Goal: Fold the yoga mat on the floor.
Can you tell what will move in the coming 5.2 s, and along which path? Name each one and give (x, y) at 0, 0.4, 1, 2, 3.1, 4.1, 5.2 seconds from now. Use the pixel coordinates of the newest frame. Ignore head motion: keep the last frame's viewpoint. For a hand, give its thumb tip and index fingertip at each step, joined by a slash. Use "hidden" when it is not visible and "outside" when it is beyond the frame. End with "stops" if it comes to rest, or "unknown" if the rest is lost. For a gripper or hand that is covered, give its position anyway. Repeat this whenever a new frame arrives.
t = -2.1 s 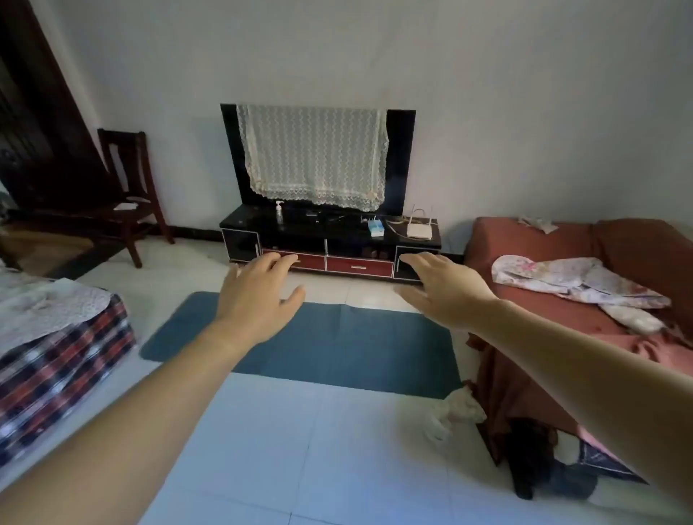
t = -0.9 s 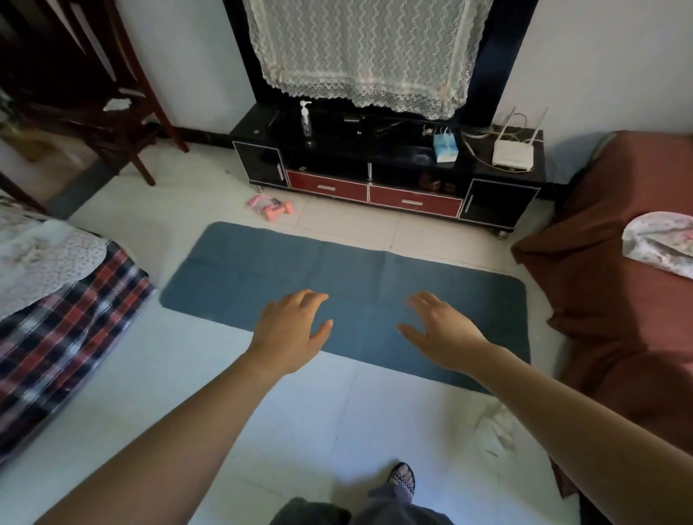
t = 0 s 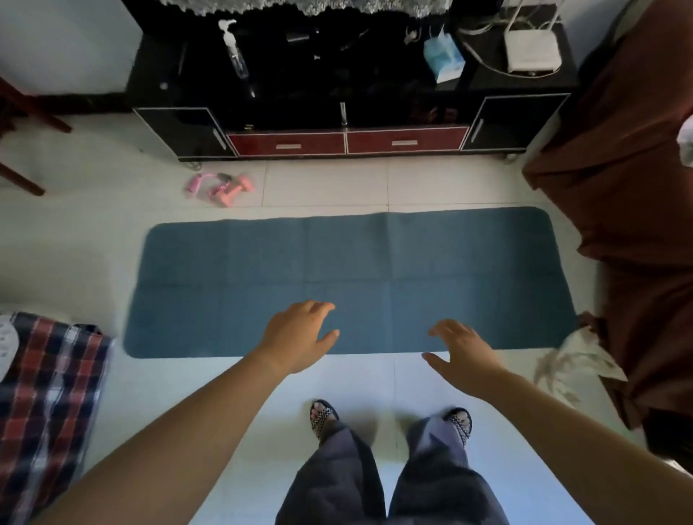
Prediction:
blue and green yoga mat: (352, 281) (352, 281) (352, 281) (352, 281) (345, 280) (349, 280) (355, 295)
left hand: (336, 324)/(331, 299) (365, 322)/(358, 304) (368, 334)/(366, 318) (358, 351)/(355, 334) (350, 322)/(349, 320) (340, 318)/(339, 315) (345, 324)/(345, 321)
right hand: (423, 350)/(429, 330) (411, 328)/(413, 310) (388, 329)/(383, 313) (384, 358)/(383, 342) (388, 316)/(386, 309) (392, 307)/(390, 306) (406, 318)/(405, 319)

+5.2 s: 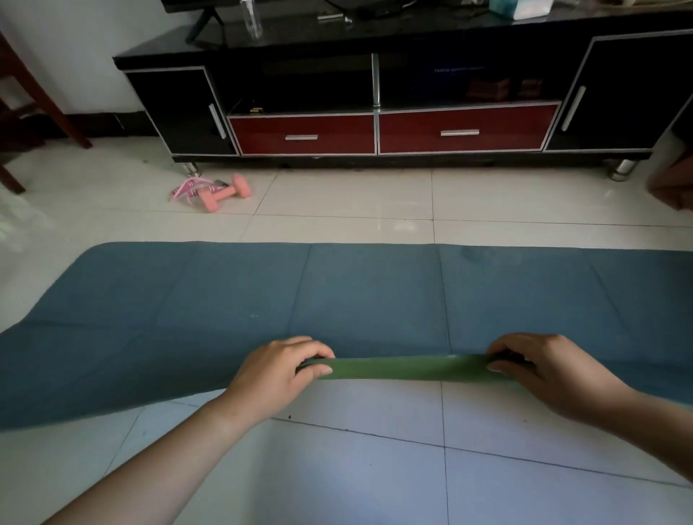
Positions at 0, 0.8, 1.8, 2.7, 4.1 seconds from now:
blue and green yoga mat: (366, 319) (385, 295) (389, 284) (398, 295) (398, 295)
left hand: (328, 364)/(329, 357) (351, 264)/(354, 256) (375, 236)/(363, 221) (390, 269)/(392, 244) (476, 335)/(465, 310)
right hand: (493, 365)/(490, 368) (475, 288)/(472, 268) (468, 254)/(466, 225) (439, 271)/(442, 241) (507, 330)/(509, 303)

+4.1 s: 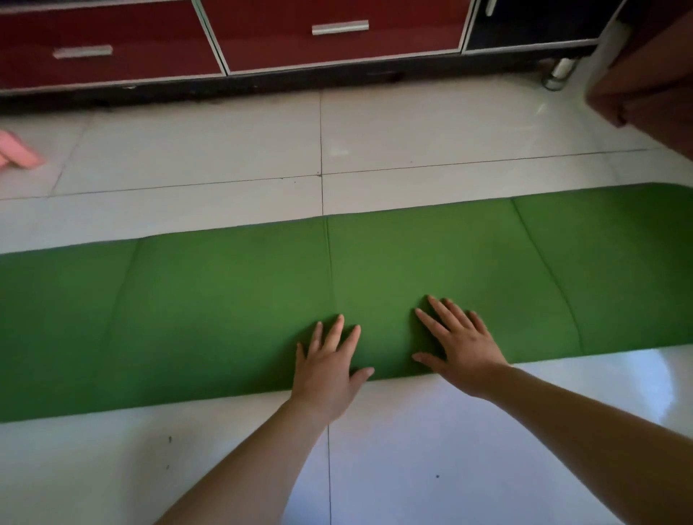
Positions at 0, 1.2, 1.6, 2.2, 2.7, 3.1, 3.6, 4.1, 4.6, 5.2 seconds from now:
blue and green yoga mat: (271, 308) (271, 308) (377, 286) (407, 278) (330, 283) (316, 293) (308, 295) (298, 297) (285, 292) (292, 293)
left hand: (372, 364)/(359, 321) (540, 360)/(533, 320) (540, 360)/(534, 320) (535, 360)/(528, 321) (511, 296)/(511, 251) (349, 181)/(307, 116) (375, 360)/(375, 302) (373, 382)/(382, 330) (335, 384)/(341, 320) (312, 377)/(321, 335)
right hand: (413, 349)/(416, 303) (638, 334)/(675, 318) (643, 322)/outside outside (635, 260)/(653, 198) (507, 311)/(467, 276) (508, 361)/(469, 326) (490, 357)/(462, 323) (413, 365)/(397, 315) (411, 368)/(400, 319)

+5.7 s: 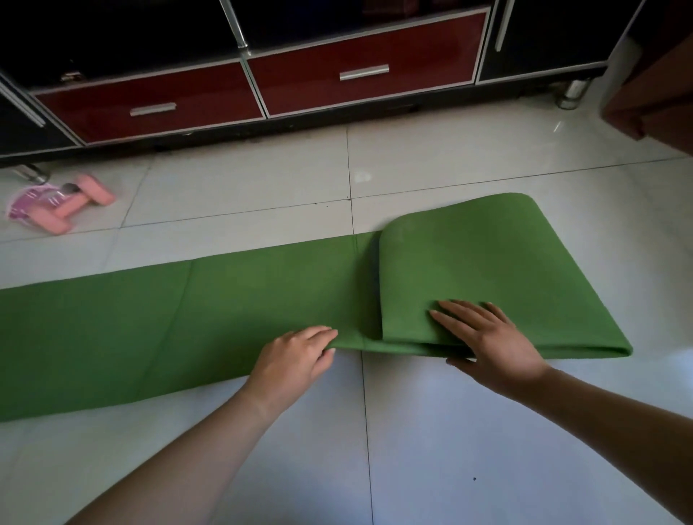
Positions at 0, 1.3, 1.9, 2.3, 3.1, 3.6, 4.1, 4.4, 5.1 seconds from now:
blue and green yoga mat: (325, 298) (252, 258) (273, 261) (288, 270) (198, 314) outside outside outside outside
left hand: (331, 354)/(333, 347) (239, 284)/(237, 267) (268, 320)/(254, 277) (292, 284)/(277, 266) (183, 321)/(173, 275) outside outside outside outside
right hand: (451, 374)/(433, 316) (357, 290)/(369, 249) (293, 281)/(305, 260) (306, 276)/(300, 271) (244, 293)/(208, 227) (52, 264)/outside outside outside (52, 328)/(45, 311)

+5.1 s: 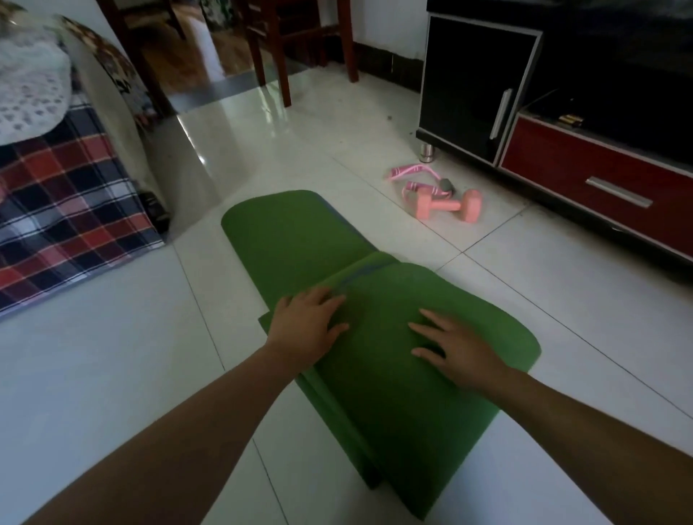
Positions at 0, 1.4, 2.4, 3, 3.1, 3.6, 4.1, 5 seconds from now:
blue and green yoga mat: (374, 330) (369, 322) (353, 322) (353, 321) (352, 320) (352, 317) (340, 311) (335, 316)
left hand: (350, 321)/(347, 291) (411, 411)/(389, 366) (401, 445)/(395, 388) (399, 445)/(393, 390) (399, 444)/(393, 390) (396, 462)/(391, 388) (346, 451)/(352, 382) (295, 456)/(273, 430)
right hand: (411, 350)/(407, 320) (466, 433)/(436, 372) (433, 421)/(409, 381) (454, 438)/(414, 382) (452, 436)/(413, 382) (460, 426)/(427, 374) (442, 423)/(417, 379) (361, 407)/(354, 371)

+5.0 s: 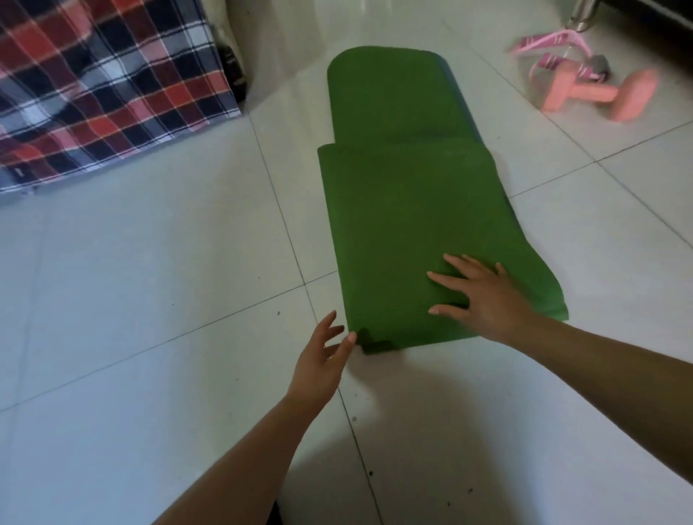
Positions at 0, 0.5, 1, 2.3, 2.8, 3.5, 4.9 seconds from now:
blue and green yoga mat: (420, 206) (419, 212) (434, 182) (434, 161) (421, 175) (440, 167) (453, 188)
left hand: (356, 334)/(336, 307) (352, 323)/(348, 303) (378, 277)/(380, 267) (359, 196)/(365, 200) (386, 269)/(367, 132) (378, 246)/(402, 148) (351, 109)/(382, 58)
right hand: (431, 307)/(428, 270) (430, 306)/(428, 268) (467, 266)/(455, 230) (481, 302)/(476, 211) (488, 255)/(454, 190) (517, 235)/(506, 139) (544, 88)/(510, 78)

